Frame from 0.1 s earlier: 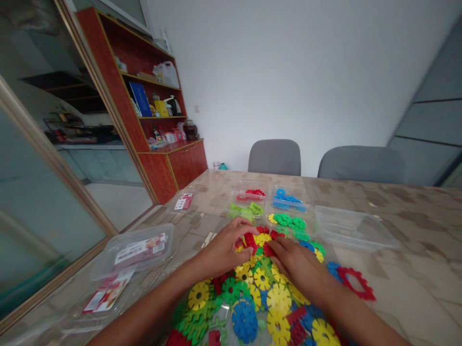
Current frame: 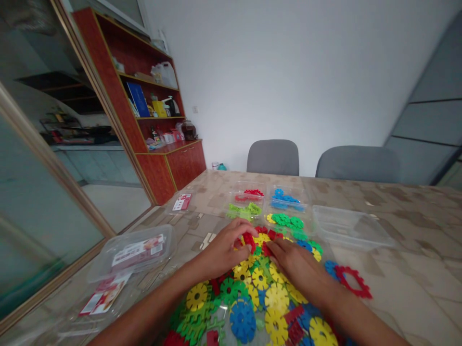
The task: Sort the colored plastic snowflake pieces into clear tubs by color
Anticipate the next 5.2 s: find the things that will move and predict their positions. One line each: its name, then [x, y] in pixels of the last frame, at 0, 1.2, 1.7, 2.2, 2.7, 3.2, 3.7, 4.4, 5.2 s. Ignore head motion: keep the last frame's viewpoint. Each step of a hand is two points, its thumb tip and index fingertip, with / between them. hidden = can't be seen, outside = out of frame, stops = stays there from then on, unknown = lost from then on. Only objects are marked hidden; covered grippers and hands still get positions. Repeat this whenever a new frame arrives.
solid red gear piece: [269, 249] [285, 275] [260, 196] [250, 193] hidden hidden hidden hidden hidden
red toothed ring piece: [353, 282] [346, 309] [338, 302] [345, 292] [274, 188] [251, 192] hidden hidden hidden
bunch of yellow snowflake pieces: hidden hidden hidden hidden hidden hidden [277, 308] [278, 305] [300, 286]
left hand: [248, 249]/[258, 242] [290, 302]/[295, 264] [262, 206]/[263, 193] [251, 179]/[249, 175] [236, 191]/[239, 184] [232, 212]/[237, 208] [237, 336]/[259, 290] [240, 325]/[250, 301] [241, 270]/[249, 268]
right hand: [272, 256]/[266, 256] [352, 327]/[326, 291] [346, 316]/[323, 289] [341, 300]/[330, 282] [270, 189]/[273, 185] [270, 191]/[269, 191] [320, 340]/[291, 303] [292, 305]/[293, 316] [306, 289]/[296, 278]

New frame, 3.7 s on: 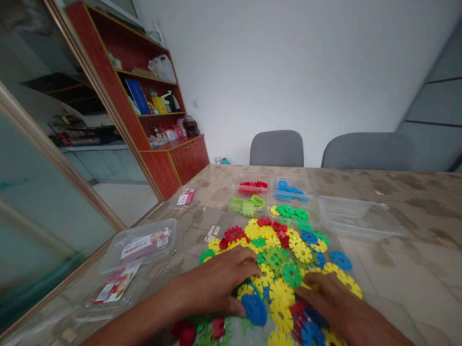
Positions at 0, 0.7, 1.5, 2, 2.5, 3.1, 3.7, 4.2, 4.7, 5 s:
bunch of yellow snowflake pieces: [282, 298] [283, 295] [305, 277] [334, 284] [331, 291] [333, 291] [333, 291] hidden hidden hidden
left hand: [243, 324]/[263, 281] [245, 314]/[254, 291] [245, 261]/[253, 259] [259, 279]/[263, 264] [257, 280]/[264, 267] [252, 263]/[263, 263] [259, 269]/[267, 273] [260, 278]/[269, 276] [252, 249]/[257, 249] [251, 247]/[255, 247]
right hand: [326, 329]/[296, 293] [297, 295]/[298, 306] [311, 280]/[301, 269] [334, 270]/[337, 279] [338, 313]/[323, 284] [338, 294]/[352, 292] [327, 250]/[328, 259] [272, 214]/[272, 208] unknown

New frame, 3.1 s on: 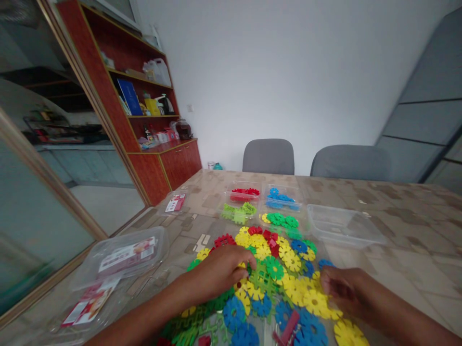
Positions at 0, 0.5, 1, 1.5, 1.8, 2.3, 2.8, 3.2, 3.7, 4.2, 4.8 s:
yellow snowflake piece: hidden hidden hidden hidden hidden [245, 286] [241, 284] [239, 286] [241, 279] [257, 271] [261, 280]
stack of yellow snowflake pieces: hidden hidden hidden hidden hidden hidden hidden [343, 301] [348, 309] [297, 287] [275, 285]
left hand: [242, 273]/[253, 273] [248, 280]/[257, 284] [249, 289]/[259, 287] [242, 259]/[247, 258] [241, 257]/[245, 256] [239, 300]/[247, 281] [232, 284]/[230, 278] [234, 296]/[243, 284] [239, 283]/[240, 277] [259, 275]/[263, 265] [265, 296]/[268, 282]
right hand: [326, 303]/[338, 301] [315, 259]/[316, 268] [263, 221]/[263, 215] unknown

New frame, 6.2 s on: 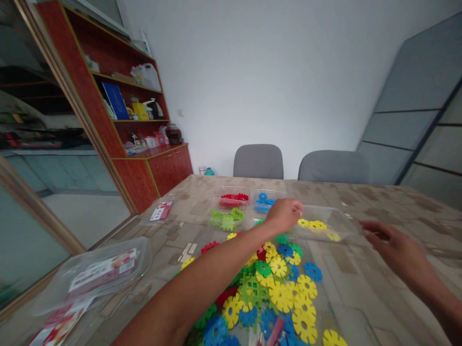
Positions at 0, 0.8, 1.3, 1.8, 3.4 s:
blue snowflake piece: hidden [217, 333] outside [234, 343] [224, 334]
left hand: [299, 214]/[303, 212] [207, 289]/[221, 268] outside outside outside/[231, 328]
right hand: [361, 231]/[359, 228] [291, 289]/[284, 278] unknown

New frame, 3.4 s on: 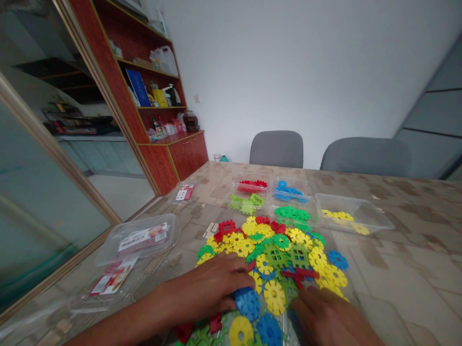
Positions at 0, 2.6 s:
stack of blue snowflake pieces: [297, 321] [318, 317]
left hand: [239, 313]/[256, 297] [248, 315]/[258, 292]
right hand: [311, 313]/[298, 322] [329, 319]/[314, 319]

